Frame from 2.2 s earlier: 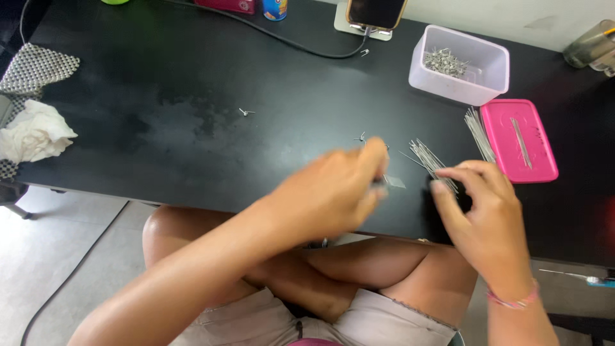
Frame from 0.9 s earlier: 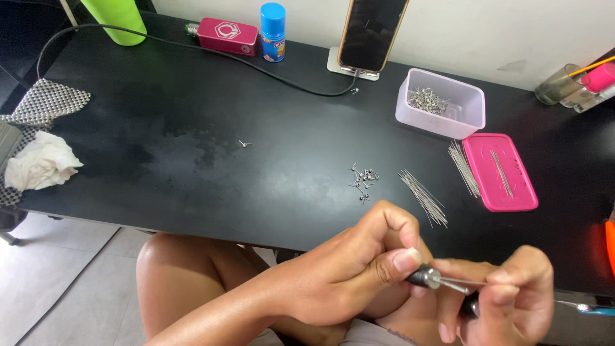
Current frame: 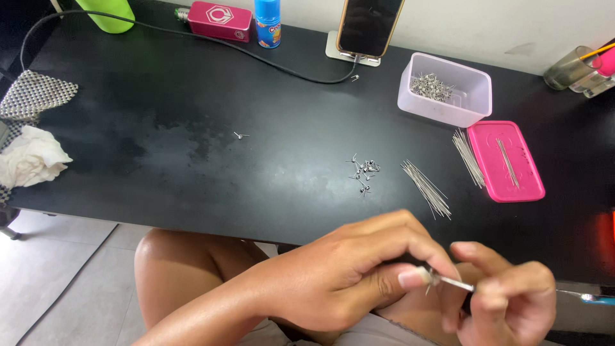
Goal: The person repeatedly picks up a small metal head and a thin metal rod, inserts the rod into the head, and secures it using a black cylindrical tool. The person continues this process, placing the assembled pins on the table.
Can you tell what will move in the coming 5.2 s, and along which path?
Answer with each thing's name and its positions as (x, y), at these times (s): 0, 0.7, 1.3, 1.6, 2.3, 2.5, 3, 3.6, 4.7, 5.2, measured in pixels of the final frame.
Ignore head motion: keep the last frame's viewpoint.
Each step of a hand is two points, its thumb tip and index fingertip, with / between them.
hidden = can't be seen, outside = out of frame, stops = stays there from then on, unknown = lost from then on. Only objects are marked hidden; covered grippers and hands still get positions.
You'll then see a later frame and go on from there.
black coiling tool with metal shaft: (430, 275) (405, 250) (399, 248) (386, 237) (418, 253) (415, 252) (406, 249) hidden hidden hidden
black cylindrical winding cap: (468, 302) (458, 256) (447, 256) (444, 256) (445, 263) (445, 266) (443, 264) (440, 262) (437, 262) (434, 260)
thin metal wire: (430, 286) (430, 222) (406, 224) (417, 228) (447, 237) hidden hidden hidden hidden hidden
left hand: (420, 275)/(448, 277) (418, 261)/(424, 246) (412, 256)/(409, 261) (417, 237)/(404, 256) (411, 240)/(415, 242) (431, 244)/(411, 254) (426, 242)/(419, 247) (405, 237)/(395, 262) (445, 271)/(397, 258) (409, 234)/(406, 243)
right hand: (491, 303)/(488, 292) (477, 258)/(466, 247) (448, 257)/(445, 250) (423, 213)/(449, 284) (433, 266)/(446, 260) (463, 234)/(446, 206) (451, 256)/(430, 219) (461, 242)/(469, 211) (456, 254)/(470, 216) (441, 257)/(437, 216)

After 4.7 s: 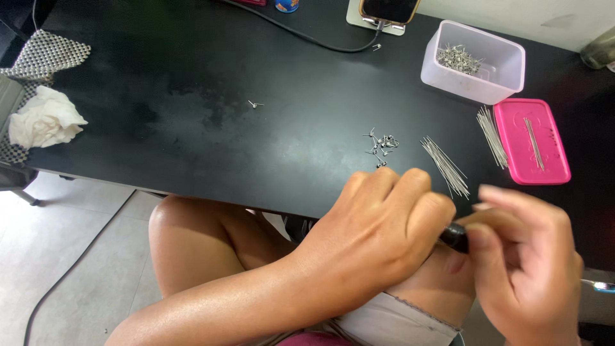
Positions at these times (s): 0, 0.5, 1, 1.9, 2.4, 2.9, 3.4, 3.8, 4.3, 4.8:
black coiling tool with metal shaft: hidden hidden (430, 229) (411, 214) (402, 207) (377, 145) (395, 145) (414, 168) (442, 260) (446, 257)
black cylindrical winding cap: (456, 237) (454, 235) (450, 232) hidden hidden (476, 191) (489, 189) (496, 229) (507, 290) hidden
thin metal wire: hidden hidden hidden hidden hidden hidden hidden (455, 206) (467, 263) (470, 267)
left hand: (470, 243)/(418, 229) (432, 205)/(428, 214) (415, 214)/(410, 224) (483, 221)/(470, 226) (413, 226)/(410, 194) (388, 156)/(368, 137) (410, 164)/(410, 127) (427, 180)/(431, 164) (428, 238)/(429, 239) (434, 250)/(431, 239)
right hand: (477, 230)/(496, 192) (462, 232)/(460, 191) (449, 246)/(457, 240) (504, 196)/(423, 186) (503, 215)/(506, 197) (462, 168)/(464, 175) (456, 165)/(460, 179) (485, 224)/(487, 215) (497, 250)/(496, 276) (501, 273)/(507, 293)

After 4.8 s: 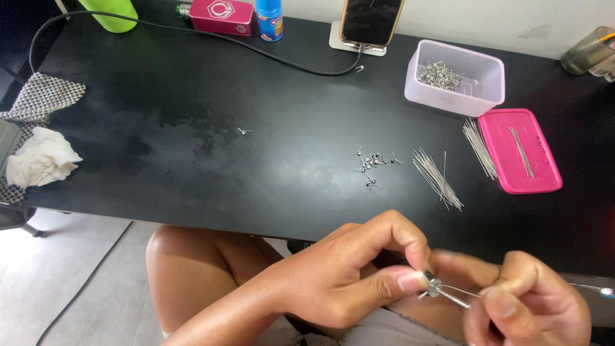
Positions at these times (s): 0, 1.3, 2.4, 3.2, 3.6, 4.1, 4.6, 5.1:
black coiling tool with metal shaft: (430, 284) (412, 250) hidden hidden hidden (413, 247) (409, 241) hidden
black cylindrical winding cap: hidden (459, 254) (458, 258) (455, 261) (454, 262) (456, 273) (457, 265) (456, 267)
thin metal wire: (460, 290) (431, 214) (465, 234) hidden hidden hidden hidden hidden
left hand: (418, 279)/(416, 266) (426, 264)/(433, 243) (413, 232)/(412, 250) (422, 234)/(415, 256) (404, 237)/(402, 256) (413, 228)/(418, 254) (422, 244)/(415, 248) (412, 235)/(407, 260)
right hand: (494, 294)/(503, 314) (449, 267)/(473, 236) (457, 268)/(463, 248) (454, 263)/(445, 218) (442, 276)/(456, 247) (471, 238)/(441, 217) (490, 275)/(440, 214) (474, 230)/(451, 202)

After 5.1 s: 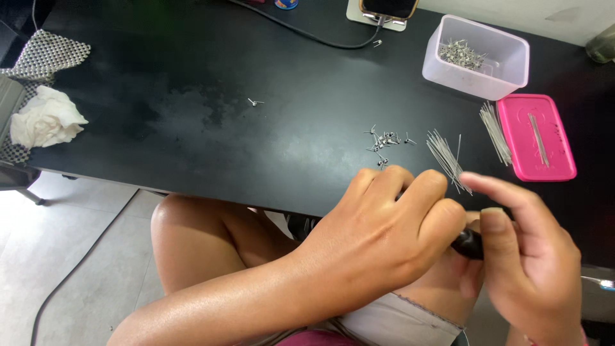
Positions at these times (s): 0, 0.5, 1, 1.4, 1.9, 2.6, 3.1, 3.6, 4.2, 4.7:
black coiling tool with metal shaft: hidden hidden hidden hidden hidden (377, 150) (375, 147) (404, 163) (442, 246) (451, 249)
black cylindrical winding cap: (469, 243) (464, 237) (459, 231) (469, 245) hidden hidden (482, 185) hidden hidden hidden
thin metal wire: hidden hidden hidden hidden hidden hidden hidden (451, 194) (471, 260) (442, 267)
left hand: (431, 206)/(424, 230) (444, 203)/(444, 206) (416, 212)/(414, 221) (439, 202)/(436, 214) (499, 211)/(499, 208) (375, 163)/(367, 142) (389, 161)/(367, 141) (417, 173)/(417, 154) (425, 220)/(428, 224) (442, 252)/(469, 245)
right hand: (491, 207)/(468, 179) (469, 230)/(465, 185) (452, 240)/(468, 232) (491, 207)/(451, 195) (516, 194)/(434, 185) (445, 173)/(462, 158) (466, 158)/(468, 165) (485, 216)/(478, 217) (501, 276)/(476, 266) (493, 290)/(493, 282)

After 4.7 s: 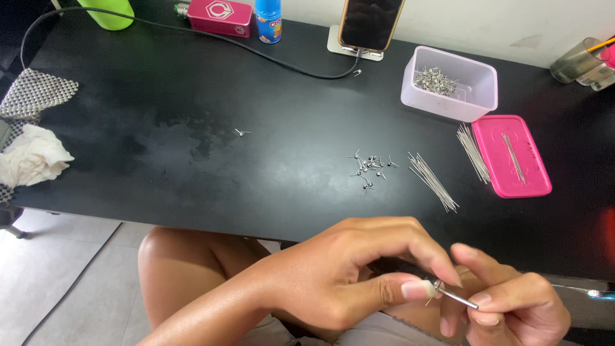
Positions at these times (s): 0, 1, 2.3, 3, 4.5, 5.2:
black coiling tool with metal shaft: (434, 284) (411, 251) hidden hidden hidden hidden
black cylindrical winding cap: hidden (465, 256) (446, 253) (447, 265) (456, 270) (439, 263)
thin metal wire: (430, 299) (439, 219) hidden hidden hidden hidden
left hand: (426, 288)/(451, 279) (423, 263)/(431, 246) (405, 232)/(400, 253) (435, 243)/(404, 260) (397, 231)/(397, 258) (440, 267)/(395, 257)
right hand: (480, 318)/(481, 310) (487, 255)/(474, 244) (437, 259)/(449, 251) (465, 233)/(447, 207) (437, 259)/(431, 224) (459, 248)/(472, 212)

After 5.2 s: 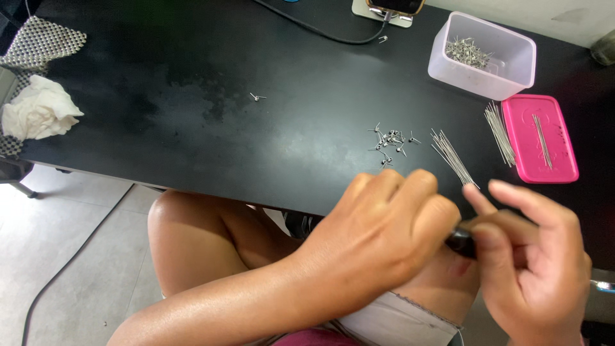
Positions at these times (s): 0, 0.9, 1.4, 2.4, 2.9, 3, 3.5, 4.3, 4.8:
black coiling tool with metal shaft: hidden (415, 209) (427, 221) (402, 206) (379, 145) (385, 140) (403, 141) (455, 216) (459, 260)
black cylindrical winding cap: (462, 241) (466, 238) (469, 253) (508, 201) (482, 187) (486, 186) (487, 179) (488, 262) hidden
thin metal wire: hidden hidden hidden hidden hidden hidden (446, 137) (485, 231) (474, 268)
left hand: (470, 243)/(421, 231) (419, 217)/(412, 226) (431, 203)/(433, 227) (413, 233)/(411, 191) (390, 157)/(368, 134) (396, 157)/(381, 135) (417, 166)/(415, 136) (434, 209)/(443, 205) (447, 230)/(447, 238)
right hand: (486, 227)/(504, 190) (449, 244)/(464, 214) (495, 222)/(461, 195) (496, 218)/(490, 193) (468, 161)/(467, 167) (468, 159)/(469, 167) (469, 155)/(468, 163) (522, 248)/(528, 245) (519, 294)/(465, 254)

